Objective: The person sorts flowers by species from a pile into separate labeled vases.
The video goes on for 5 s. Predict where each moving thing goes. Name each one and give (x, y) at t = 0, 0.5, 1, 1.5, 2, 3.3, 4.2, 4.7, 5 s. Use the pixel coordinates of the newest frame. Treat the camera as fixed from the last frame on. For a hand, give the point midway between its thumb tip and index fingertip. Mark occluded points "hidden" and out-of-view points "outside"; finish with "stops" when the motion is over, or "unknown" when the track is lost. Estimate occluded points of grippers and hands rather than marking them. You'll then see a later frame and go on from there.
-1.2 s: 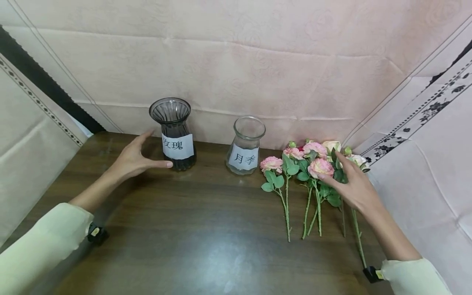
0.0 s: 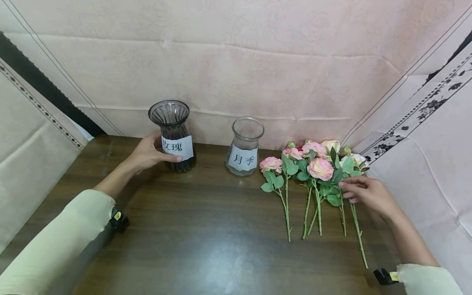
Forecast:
peach rose with thin stem: (337, 170) (342, 173) (340, 173) (341, 166) (348, 152) (349, 134) (342, 120) (327, 109) (312, 106)
right hand: (340, 183) (337, 194) (334, 193) (335, 187) (339, 173) (315, 145) (303, 122) (285, 111) (270, 108)

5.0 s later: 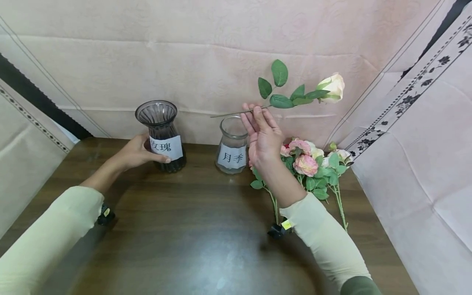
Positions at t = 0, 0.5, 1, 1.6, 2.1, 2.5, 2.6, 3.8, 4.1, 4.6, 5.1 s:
peach rose with thin stem: (291, 102) (268, 97) (249, 94) (218, 93) (196, 83) (176, 96) (163, 111) stops
right hand: (256, 105) (233, 101) (213, 99) (188, 102) (174, 107) (176, 120) (176, 122) (205, 148) (216, 153) (232, 161) (258, 162)

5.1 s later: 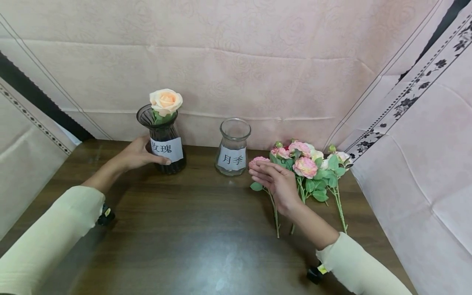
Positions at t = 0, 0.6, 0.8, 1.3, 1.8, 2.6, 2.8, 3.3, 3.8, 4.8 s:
peach rose with thick green stem: (317, 158) (317, 158) (317, 158) (317, 158) (317, 158) (315, 171) (316, 173) (314, 172) (300, 167) (278, 151)
right hand: (257, 164) (280, 166) (288, 167) (308, 176) (309, 192) (302, 200) (306, 196) (302, 189) (292, 190) (267, 177)

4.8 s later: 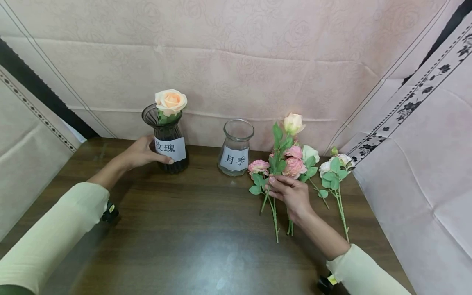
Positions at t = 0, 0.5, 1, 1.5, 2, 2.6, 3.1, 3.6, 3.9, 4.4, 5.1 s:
peach rose with thick green stem: (280, 152) (280, 143) (274, 129) (272, 114) (261, 104) (252, 91) (244, 79) (223, 85) (212, 94) (205, 95) (193, 91)
right hand: (269, 178) (262, 165) (252, 149) (242, 137) (231, 127) (219, 111) (211, 96) (191, 102) (182, 109) (182, 113) (180, 115)

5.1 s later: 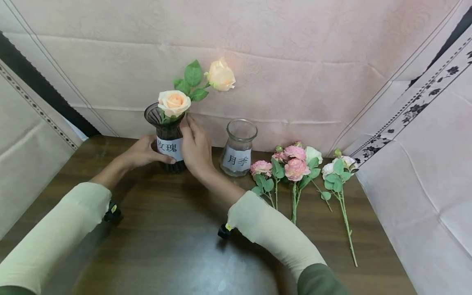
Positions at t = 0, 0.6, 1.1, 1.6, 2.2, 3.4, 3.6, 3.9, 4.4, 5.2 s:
right hand: (183, 115) (192, 136) (212, 145) (231, 148) (256, 152) (294, 159) (300, 160) (311, 162) (322, 170) (318, 182)

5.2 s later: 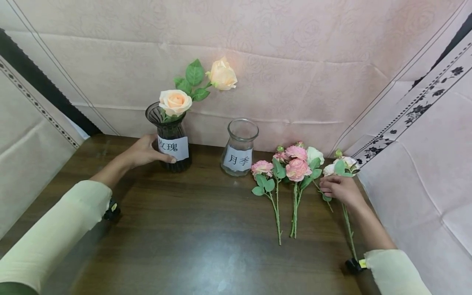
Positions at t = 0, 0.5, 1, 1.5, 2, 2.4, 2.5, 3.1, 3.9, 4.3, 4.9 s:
white rose: (315, 165) (316, 167) (316, 166) (318, 161) (326, 157) (329, 154) (328, 156) (322, 168) stops
red rose: hidden hidden (300, 146) (307, 168) (313, 167) (313, 167) (312, 168) (311, 174) stops
right hand: (319, 182) (310, 189) (311, 187) (313, 180) (315, 174) (316, 171) (317, 172) (311, 187) (298, 194) (304, 190) (300, 194)

